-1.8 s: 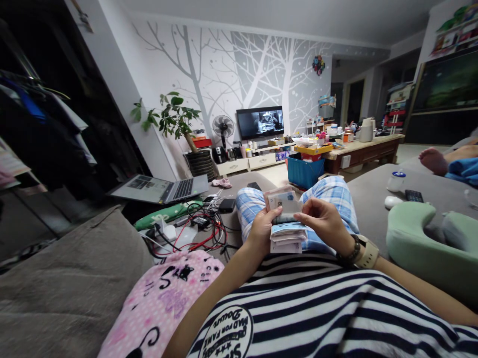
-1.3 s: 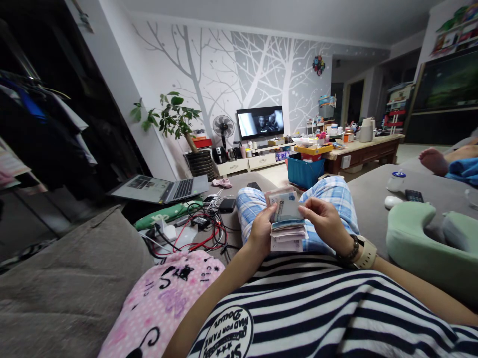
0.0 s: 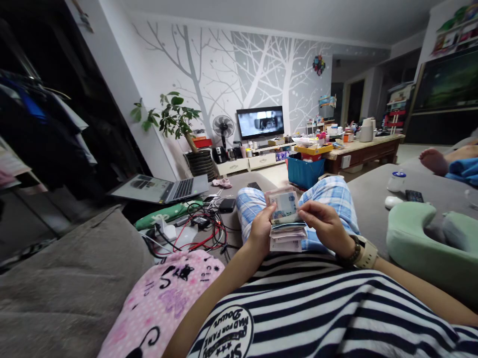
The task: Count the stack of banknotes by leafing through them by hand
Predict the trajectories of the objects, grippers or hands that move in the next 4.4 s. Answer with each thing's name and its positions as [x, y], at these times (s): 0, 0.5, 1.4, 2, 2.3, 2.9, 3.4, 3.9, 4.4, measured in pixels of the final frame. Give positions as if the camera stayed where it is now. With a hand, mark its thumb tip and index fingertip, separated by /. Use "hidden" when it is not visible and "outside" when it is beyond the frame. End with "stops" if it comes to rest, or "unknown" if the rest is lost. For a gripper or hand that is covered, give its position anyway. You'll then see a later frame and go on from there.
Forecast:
right hand: [299, 214]/[299, 220] [299, 215]/[299, 224] [302, 205]/[307, 218] [301, 209]/[302, 218] [300, 211]/[301, 218] [300, 213]/[301, 221] [295, 217]/[302, 221] [299, 205]/[306, 215] [302, 205]/[308, 219]

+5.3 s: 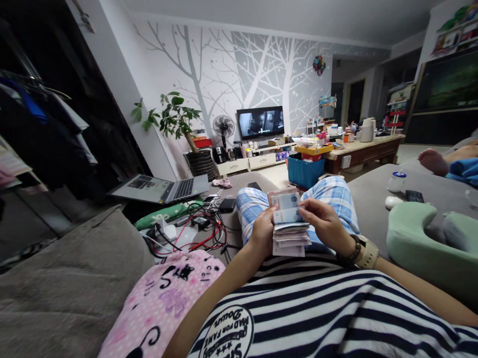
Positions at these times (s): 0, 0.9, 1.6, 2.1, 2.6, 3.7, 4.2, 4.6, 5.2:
right hand: [299, 211]/[298, 215] [299, 217]/[300, 228] [301, 204]/[307, 217] [301, 209]/[304, 218] [302, 210]/[303, 217] [295, 219]/[303, 221] [300, 206]/[307, 215] [303, 206]/[308, 219] [302, 207]/[308, 219]

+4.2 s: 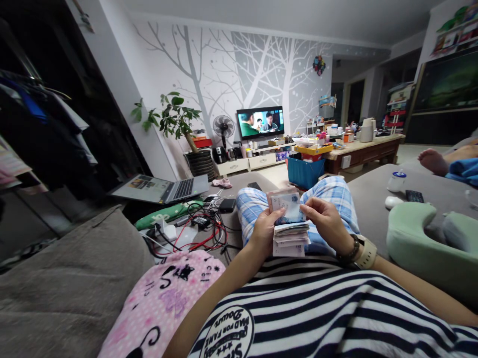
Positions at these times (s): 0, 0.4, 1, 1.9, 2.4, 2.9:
right hand: [300, 206]/[307, 215] [302, 206]/[308, 219] [302, 207]/[308, 219] [302, 207]/[306, 219] [302, 208]/[302, 214] [301, 213]/[302, 224]

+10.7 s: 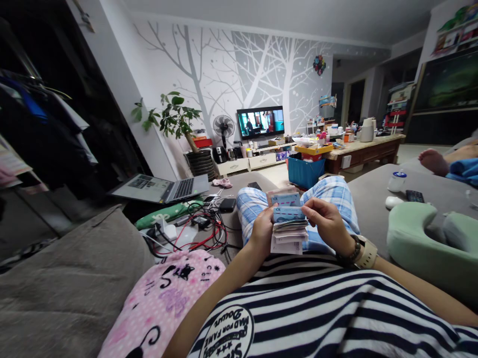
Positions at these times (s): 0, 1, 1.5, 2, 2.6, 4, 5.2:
right hand: [302, 207]/[307, 219] [303, 207]/[305, 219] [302, 204]/[309, 211] [303, 205]/[308, 217] [303, 207]/[306, 218] [291, 220]/[297, 221] [296, 209]/[307, 219]

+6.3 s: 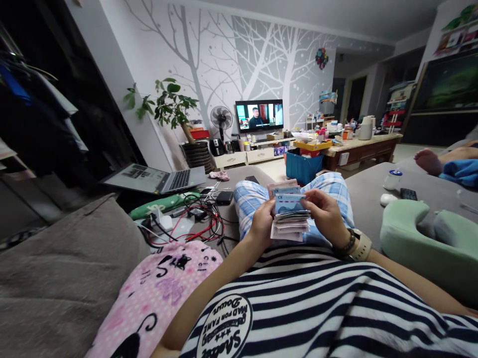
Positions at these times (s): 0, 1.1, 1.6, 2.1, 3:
right hand: [301, 200]/[303, 201] [306, 199]/[301, 212] [298, 204]/[307, 206] [300, 199]/[308, 208] [301, 202]/[301, 206]

